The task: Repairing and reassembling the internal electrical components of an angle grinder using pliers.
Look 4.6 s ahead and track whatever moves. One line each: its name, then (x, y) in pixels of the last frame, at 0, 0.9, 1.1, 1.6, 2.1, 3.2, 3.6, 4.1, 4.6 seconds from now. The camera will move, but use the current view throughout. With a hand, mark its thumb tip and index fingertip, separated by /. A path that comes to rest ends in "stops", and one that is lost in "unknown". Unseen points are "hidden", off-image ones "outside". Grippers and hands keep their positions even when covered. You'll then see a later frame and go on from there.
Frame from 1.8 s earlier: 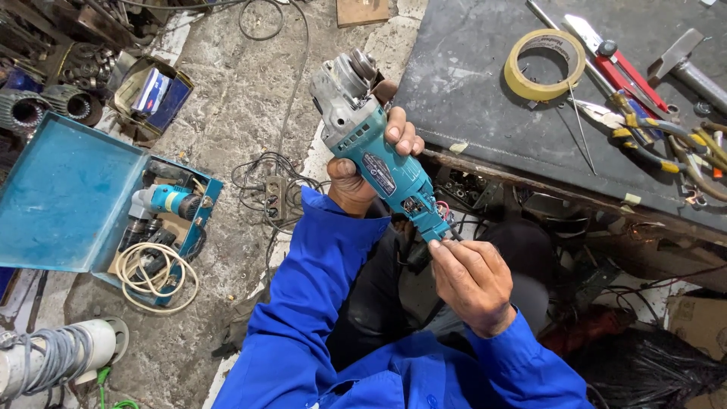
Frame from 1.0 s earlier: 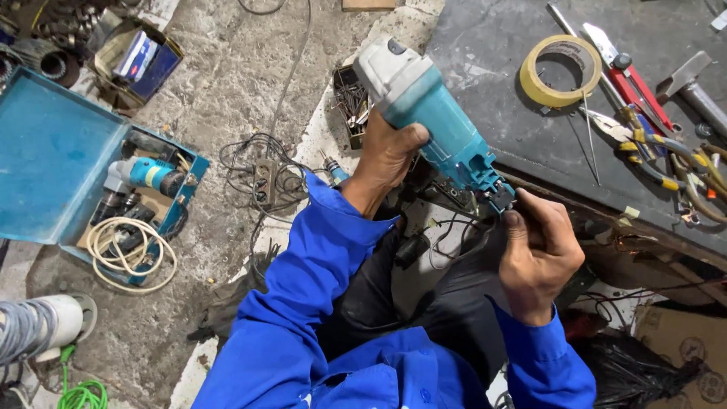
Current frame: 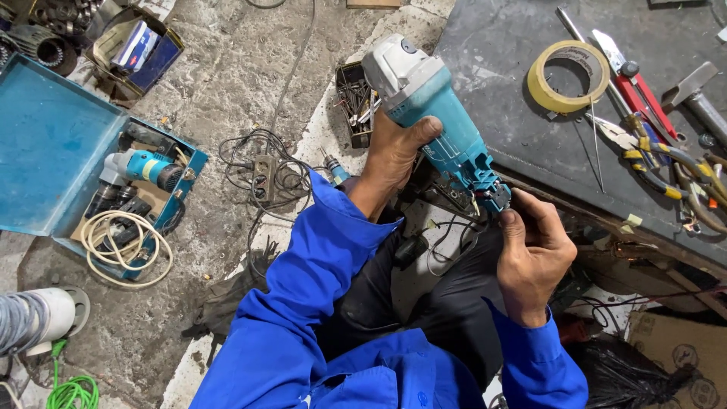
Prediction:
teal angle grinder: (436, 118) (448, 113) (463, 108) (434, 124) (427, 126) (433, 127) stops
yellow and black needle-nose pliers: (640, 148) (640, 148) (640, 148) (640, 148) (642, 149) (553, 228) (532, 220) stops
left hand: (445, 119)/(429, 79) (392, 101)/(433, 79) (409, 94)/(444, 70) (430, 119)/(442, 71) (420, 123)/(443, 65) (427, 131)/(448, 67) (431, 134)/(448, 66) stops
right hand: (507, 205)/(515, 188) (524, 212)/(519, 204) (534, 215)/(521, 205) (640, 177)/(655, 162) (634, 172)/(678, 152) (572, 234)/(566, 200) (561, 223)/(554, 193) (552, 224)/(551, 194) (554, 231)/(553, 197)

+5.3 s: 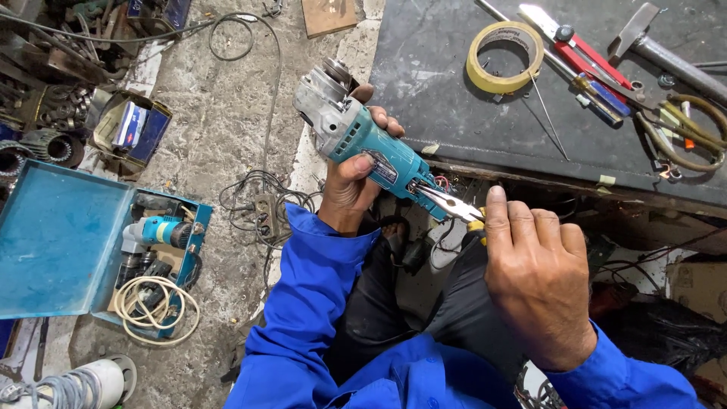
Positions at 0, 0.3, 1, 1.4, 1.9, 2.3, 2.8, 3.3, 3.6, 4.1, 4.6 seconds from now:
teal angle grinder: (373, 148) (369, 147) (373, 153) (370, 153) (384, 125) (370, 134) (376, 123) stops
yellow and black needle-nose pliers: (476, 218) (477, 219) (496, 231) (495, 231) (514, 218) (505, 214) (505, 207) (503, 202) stops
left hand: (370, 156)/(367, 89) (366, 158)/(364, 90) (360, 171)/(364, 89) (355, 167)/(362, 91) (365, 141)/(367, 82) (340, 138)/(356, 91) (363, 130)/(352, 88) (362, 121)/(340, 95) stops
right hand: (499, 221)/(496, 190) (500, 223)/(501, 188) (481, 241)/(492, 223) (463, 238)/(475, 223) (476, 216)/(487, 209) (468, 214)/(476, 213) (470, 208)/(477, 203) (469, 206)/(479, 195) stops

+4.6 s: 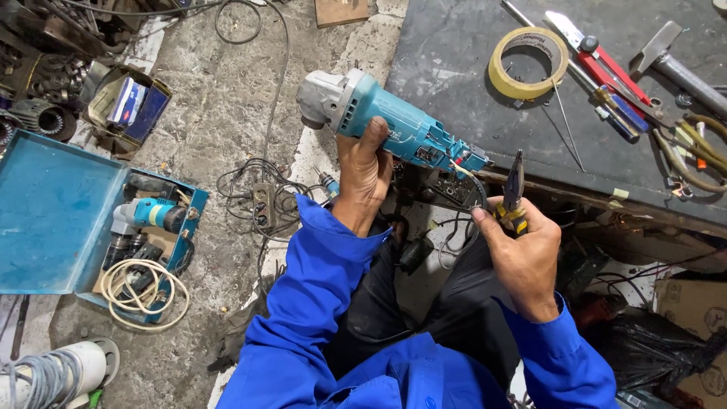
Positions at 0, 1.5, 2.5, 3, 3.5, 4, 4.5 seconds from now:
teal angle grinder: (392, 122) (401, 124) (400, 130) (389, 144) stops
yellow and black needle-nose pliers: (511, 209) (522, 219) (522, 227) (518, 229) stops
left hand: (386, 115)/(364, 89) (379, 127)/(388, 76) (372, 133)/(393, 74) (369, 150)/(388, 96) (375, 167)/(390, 112) (379, 170)/(392, 111) (376, 165)/(395, 100)
right hand: (479, 212)/(488, 201) (486, 215)/(496, 205) (489, 221)/(496, 213) (483, 225)/(490, 218) stops

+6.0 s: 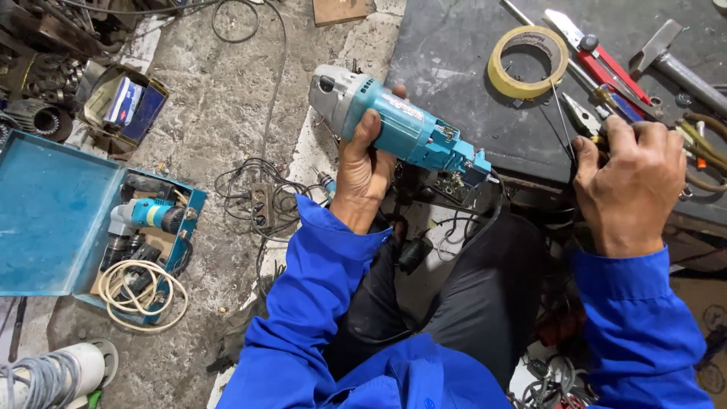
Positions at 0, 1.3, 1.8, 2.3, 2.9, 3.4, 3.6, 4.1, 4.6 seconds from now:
teal angle grinder: (395, 125) (411, 118) (397, 128) (398, 130) (397, 130) (398, 128) (401, 123) stops
left hand: (373, 114)/(380, 85) (392, 120)/(392, 76) (372, 125)/(388, 89) (370, 116)/(394, 95) (371, 115)/(393, 95) (374, 113)/(395, 91) (378, 119)/(398, 86) (388, 114)/(396, 80) (388, 116)/(400, 87)
right hand: (579, 140)/(609, 127) (497, 177)/(512, 171) (478, 193)/(496, 184) (481, 198)/(491, 173) (482, 195)/(488, 175) (486, 190)/(491, 172) (490, 188)/(494, 171) (496, 176)/(498, 168) (502, 168)/(499, 165)

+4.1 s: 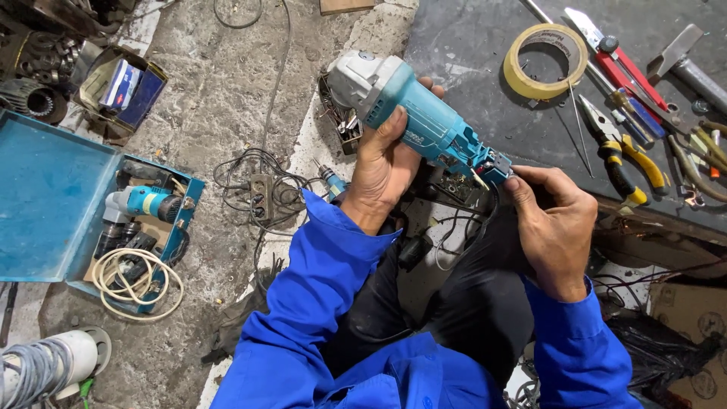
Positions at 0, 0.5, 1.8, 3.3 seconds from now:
left hand: (402, 109)/(411, 74) (402, 111)/(414, 81) (386, 105)/(416, 81) (398, 105)/(410, 78)
right hand: (509, 177)/(511, 169) (515, 169)/(511, 166) (506, 183)/(502, 166) (511, 168)/(501, 153)

